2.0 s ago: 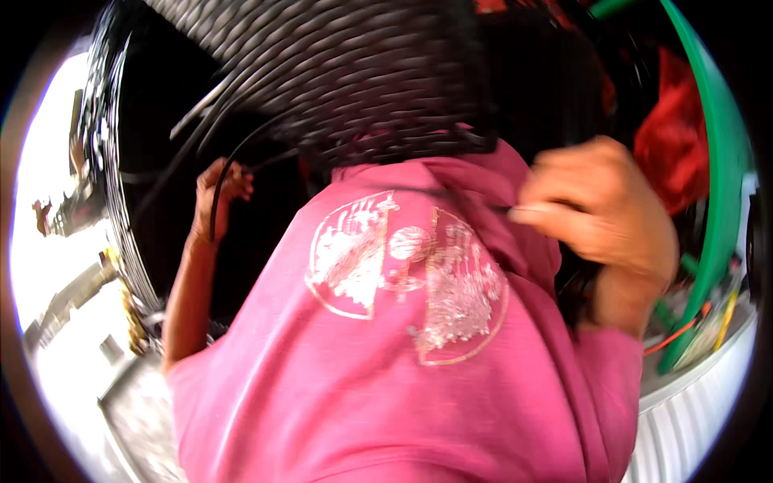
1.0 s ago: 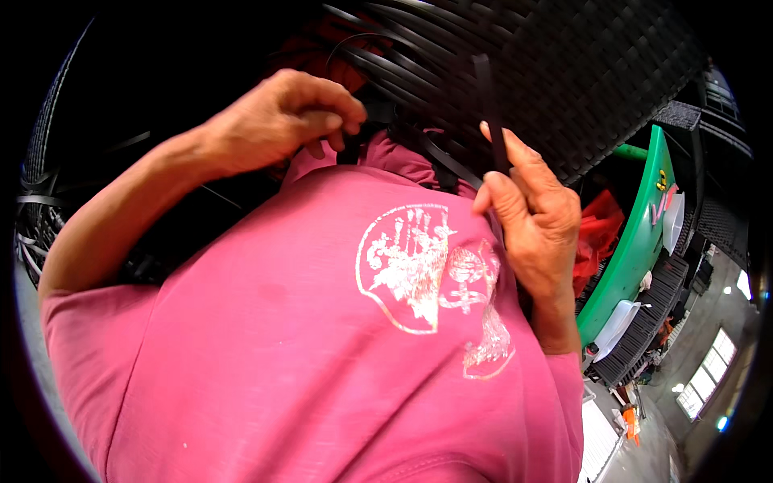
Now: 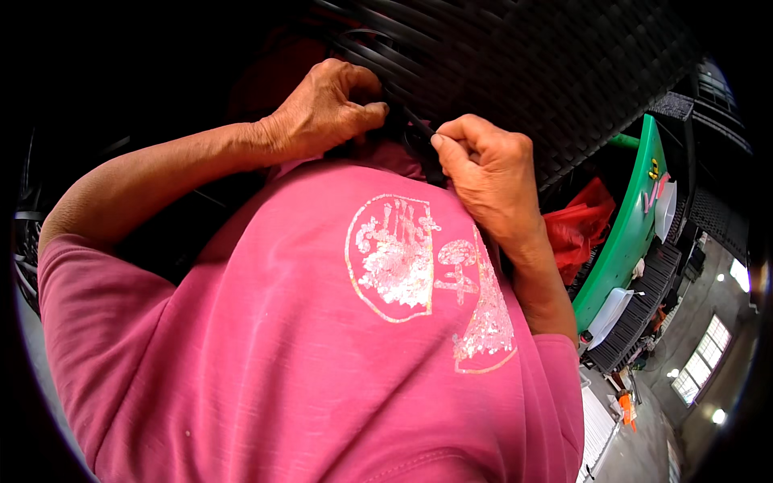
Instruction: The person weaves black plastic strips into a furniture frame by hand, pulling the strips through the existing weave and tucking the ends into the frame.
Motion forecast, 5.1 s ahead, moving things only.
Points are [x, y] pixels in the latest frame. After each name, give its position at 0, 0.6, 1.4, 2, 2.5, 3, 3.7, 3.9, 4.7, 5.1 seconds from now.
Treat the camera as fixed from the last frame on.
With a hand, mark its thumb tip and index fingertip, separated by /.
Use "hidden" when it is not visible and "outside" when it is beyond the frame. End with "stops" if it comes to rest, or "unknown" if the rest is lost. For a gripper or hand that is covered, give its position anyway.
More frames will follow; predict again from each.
black woven furniture panel: [543, 60] [534, 64] [483, 93] [483, 93] [476, 89] [476, 82] [470, 80] [449, 62] [515, 41] [586, 74]
black plastic weaving strip: [420, 126] [394, 125] [520, 241] [521, 258] [501, 261] [501, 261] [501, 261] [501, 261] [569, 235] [565, 214]
left hand: [385, 112]/[373, 115] [358, 80]/[354, 88] [222, 208]/[223, 197] [261, 101]/[248, 102] [370, 117]/[361, 90] [378, 99]/[351, 110] [397, 104]/[370, 91] [376, 112]/[359, 103] [463, 188]/[462, 166] [501, 254]/[511, 212]
right hand: [440, 138]/[442, 141] [415, 105]/[423, 97] [528, 232]/[530, 219] [527, 227]/[535, 213] [494, 183]/[576, 143] [509, 188]/[560, 152] [504, 168]/[540, 133] [534, 198]/[543, 162] [639, 279]/[643, 258] [574, 228]/[589, 213]

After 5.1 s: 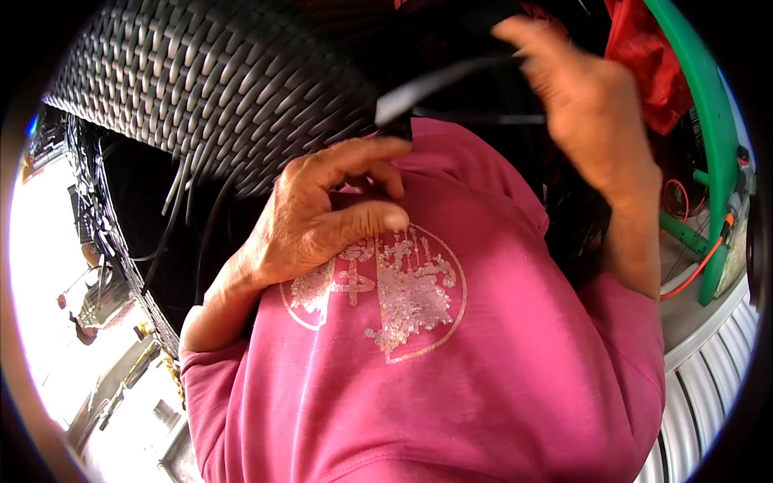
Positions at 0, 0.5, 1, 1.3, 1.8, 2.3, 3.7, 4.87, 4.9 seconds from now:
black woven furniture panel: [205, 85] [228, 88] [228, 88] [236, 107] [242, 110] [227, 100] [222, 110] stops
black plastic weaving strip: [483, 66] [433, 175] [445, 119] [427, 83] [393, 66] [428, 113] [396, 134] [383, 129] [383, 129]
left hand: [405, 216]/[406, 154] [376, 205]/[377, 184] [348, 196]/[351, 165] [354, 208]/[349, 148] [385, 141]/[391, 146] [362, 127]/[376, 166] [317, 159]/[341, 142] [325, 156]/[362, 128] [325, 155]/[363, 127]
right hand: [525, 61]/[508, 27] [478, 162]/[458, 130] [469, 123]/[464, 127] [433, 102]/[430, 94] [398, 76]/[392, 85] [449, 115]/[434, 110] [415, 137]/[424, 142] [395, 127]/[404, 132] [392, 130]/[401, 135]

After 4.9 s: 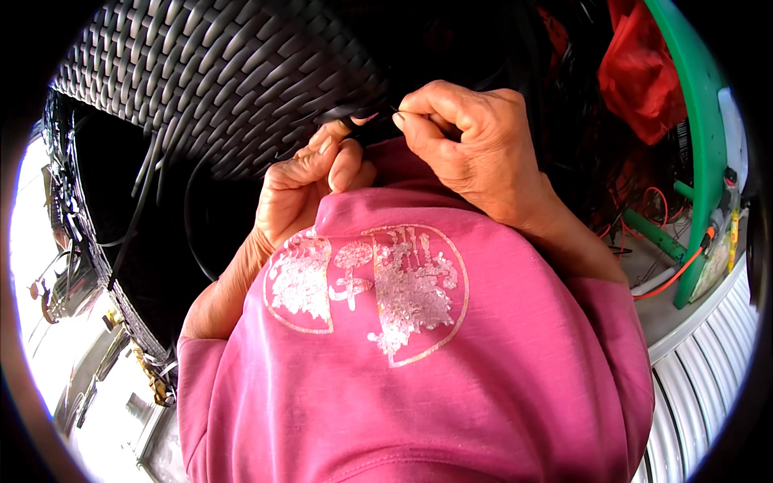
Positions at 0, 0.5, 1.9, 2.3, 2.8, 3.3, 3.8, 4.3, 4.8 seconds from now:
black woven furniture panel: [211, 72] [218, 71] [203, 55] [206, 47] [207, 57] [205, 62] [192, 62] [182, 83] [222, 105]
black plastic weaving strip: [393, 110] [393, 108] [417, 95] [403, 101] [393, 103] [382, 110] [407, 98] [365, 112] [388, 87]
left hand: [325, 134]/[368, 106] [322, 143]/[371, 106] [318, 126]/[354, 109] [328, 115]/[362, 106] [340, 119]/[348, 123] [341, 115]/[357, 123] [319, 119]/[326, 137] [302, 124]/[327, 132] [339, 131]/[354, 141]
right hand: [403, 112]/[413, 119] [412, 107]/[426, 118] [434, 100]/[433, 102] [423, 103]/[427, 108] [405, 106]/[403, 103] [403, 113]/[410, 112] [426, 95]/[424, 92] [361, 129]/[359, 97] [348, 130]/[364, 96]

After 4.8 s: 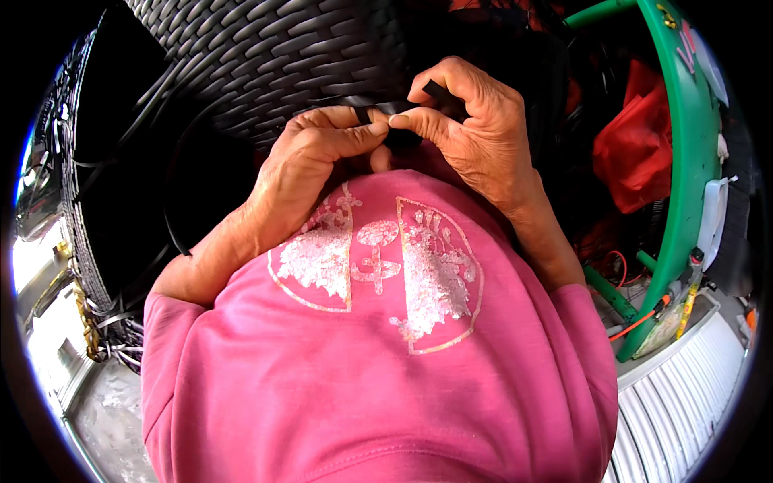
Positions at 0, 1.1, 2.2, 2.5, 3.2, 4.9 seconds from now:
black woven furniture panel: [278, 48] [278, 16] [276, 4] [297, 23] [288, 44] outside
black plastic weaving strip: [441, 97] [504, 83] [434, 62] [427, 87] [419, 108] [521, 127]
left hand: [379, 119]/[388, 133] [391, 49]/[382, 88] [391, 61]/[379, 95] [409, 97]/[391, 130] [386, 112]/[368, 132] [447, 117]/[431, 132]
right hand: [390, 121]/[419, 96] [480, 84]/[486, 72] [446, 75]/[452, 88] [440, 92]/[457, 94] [442, 110]/[444, 100] [484, 29]/outside

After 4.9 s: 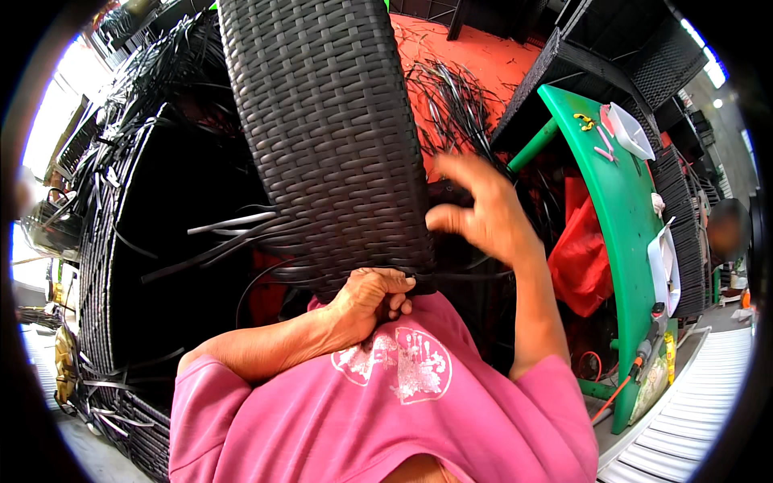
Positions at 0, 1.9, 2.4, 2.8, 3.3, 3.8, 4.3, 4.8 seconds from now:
black woven furniture panel: [329, 133] [383, 147] [399, 134] [388, 127] [395, 134] [395, 138] [391, 129] [391, 122]
black plastic weaving strip: [459, 277] [447, 238] [412, 196] [412, 196] [433, 176] [426, 182] [399, 166] [408, 162]
left hand: [412, 278]/[402, 288] [412, 226]/[401, 233] [408, 190]/[402, 200] [401, 190]/[406, 198] [377, 177]/[380, 168] [369, 185]/[383, 168] [362, 187]/[344, 166] [375, 169]/[381, 163]

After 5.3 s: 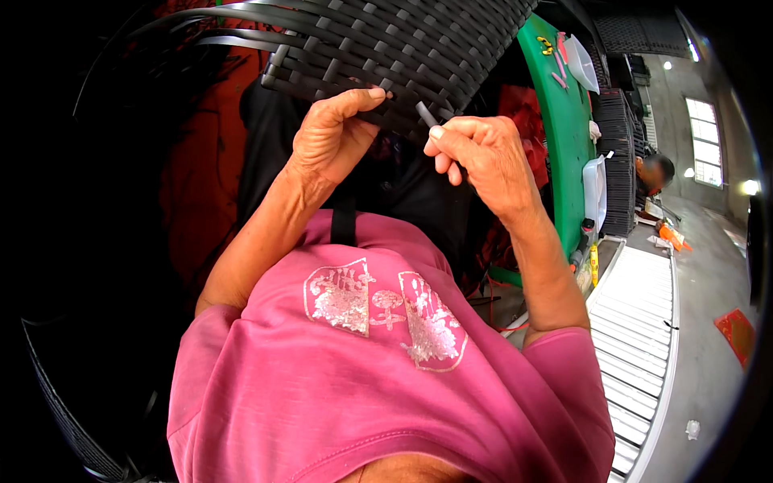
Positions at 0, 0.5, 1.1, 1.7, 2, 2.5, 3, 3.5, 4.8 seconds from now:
black woven furniture panel: [405, 30] [398, 31] [402, 28] [398, 27] [397, 27] [401, 27] [397, 21] [388, 22] [399, 19]
black plastic weaving strip: [431, 121] [437, 122] [415, 107] [412, 109] [406, 104] [400, 106] [382, 95] [443, 142] [376, 94]
left hand: [367, 94]/[374, 89] [370, 91]/[376, 86] [380, 89]/[383, 86] [377, 91]/[377, 86] [373, 96]/[372, 88] [372, 92]/[373, 88] [339, 76]/[360, 64] [349, 89]/[349, 71] [338, 91]/[348, 68]
right hand: [438, 130]/[433, 157] [428, 107]/[429, 139] [415, 111]/[432, 129] [420, 111]/[425, 99] [414, 104]/[420, 96] [417, 105]/[417, 102] [407, 102]/[394, 99] [364, 42]/[353, 24] [379, 95]/[378, 85]

